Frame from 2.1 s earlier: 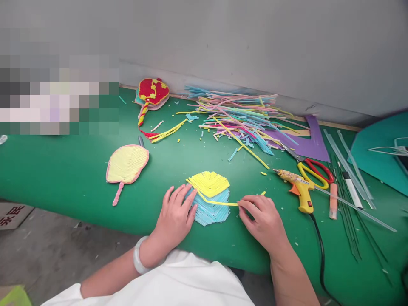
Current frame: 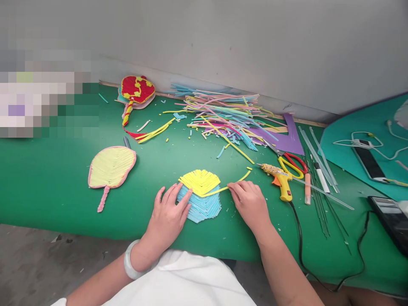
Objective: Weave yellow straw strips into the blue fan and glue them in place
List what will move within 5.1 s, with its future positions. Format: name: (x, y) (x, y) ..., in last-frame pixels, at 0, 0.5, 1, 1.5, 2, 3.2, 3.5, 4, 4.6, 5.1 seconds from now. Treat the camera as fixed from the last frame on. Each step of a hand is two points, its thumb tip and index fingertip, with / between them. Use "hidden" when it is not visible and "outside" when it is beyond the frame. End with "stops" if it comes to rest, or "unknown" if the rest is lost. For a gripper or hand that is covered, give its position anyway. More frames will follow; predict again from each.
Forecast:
left hand: (185, 203)/(192, 191) (185, 203)/(192, 191) (186, 203)/(191, 191) (186, 203)/(186, 187) (185, 203)/(185, 188) (183, 200)/(182, 184) (184, 200)/(183, 183) (186, 199)/(185, 179) stops
right hand: (232, 188)/(229, 188) (229, 179)/(224, 180) (228, 178)/(222, 177) (231, 179)/(224, 174) (230, 179)/(225, 173) (194, 188)/(189, 185) stops

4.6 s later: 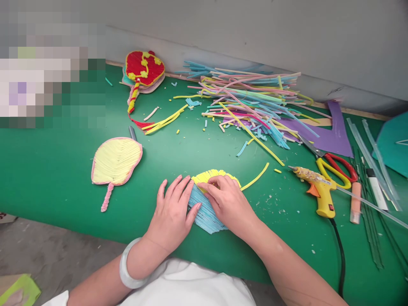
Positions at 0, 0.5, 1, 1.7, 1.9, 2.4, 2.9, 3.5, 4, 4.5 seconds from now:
left hand: (197, 202)/(196, 182) (199, 202)/(196, 179) (199, 202)/(194, 178) (232, 224)/(235, 195) (237, 219)/(240, 191) stops
right hand: (207, 191)/(198, 186) (207, 191)/(199, 186) (218, 184)/(209, 177) (254, 175)/(261, 199) (255, 173)/(260, 194) (253, 185)/(248, 181) (252, 179)/(247, 180) (252, 179)/(248, 181) (251, 179)/(248, 179) (247, 183)/(238, 184)

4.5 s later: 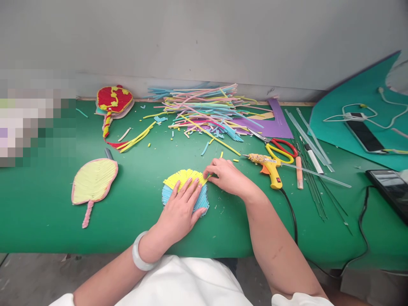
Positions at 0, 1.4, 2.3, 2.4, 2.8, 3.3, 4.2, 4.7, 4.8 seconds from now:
right hand: (210, 177)/(204, 179) (208, 177)/(205, 181) (212, 167)/(208, 169) (219, 158)/(216, 159) (230, 166)/(226, 166) (182, 214)/(182, 190) (177, 219)/(177, 192) stops

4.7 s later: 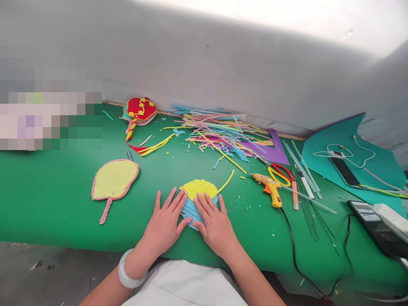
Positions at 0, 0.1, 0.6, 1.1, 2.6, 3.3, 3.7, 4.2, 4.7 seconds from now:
yellow straw strip: (222, 153) (222, 153) (222, 153) (223, 152) (217, 216) (216, 222) (216, 224) stops
left hand: (190, 218)/(190, 195) (190, 218)/(189, 194) (178, 197)/(180, 188) (177, 197)/(178, 189) (185, 219)/(193, 212) (191, 221)/(193, 202) stops
right hand: (192, 222)/(193, 200) (194, 223)/(193, 201) (235, 159)/(235, 159) (235, 159)/(235, 160) (210, 206)/(210, 208) (208, 214)/(207, 218) (209, 214)/(208, 218) (208, 215)/(207, 219) (207, 214)/(204, 215)

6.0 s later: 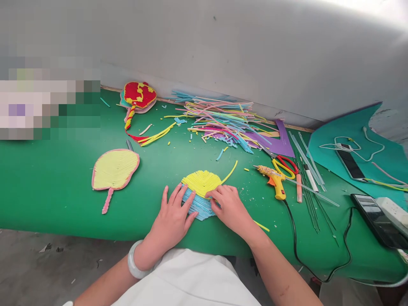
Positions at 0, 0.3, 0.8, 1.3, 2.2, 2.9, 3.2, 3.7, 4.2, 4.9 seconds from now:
yellow straw strip: (223, 206) (224, 200) (218, 189) stops
left hand: (194, 211)/(195, 194) (195, 211)/(196, 194) (195, 211)/(196, 194) (195, 211)/(196, 193) (195, 210)/(195, 192) (195, 209)/(200, 195) (213, 222)/(212, 197) stops
right hand: (213, 199)/(206, 198) (214, 197)/(205, 198) (212, 193)/(205, 198) (214, 192)/(209, 196) (226, 183)/(225, 183) (227, 183)/(226, 185) (227, 183)/(226, 185) (229, 182)/(226, 184) stops

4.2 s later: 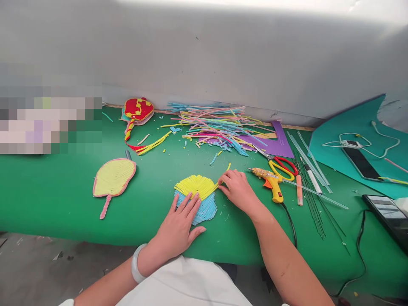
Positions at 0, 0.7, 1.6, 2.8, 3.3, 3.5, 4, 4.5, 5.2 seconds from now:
yellow straw strip: (211, 193) (211, 193) (213, 192) (208, 196) (208, 198) (208, 199) (203, 201) stops
yellow hot glue gun: (272, 180) (272, 180) (272, 180) hidden hidden (284, 194) (238, 211) (201, 202) (196, 198)
left hand: (205, 228)/(204, 201) (204, 228)/(204, 201) (202, 226)/(201, 200) (192, 201)/(194, 204) (191, 202)/(194, 206) (192, 203)/(194, 207) (200, 228)/(203, 216) (203, 261)/(201, 218) (203, 263)/(201, 217)

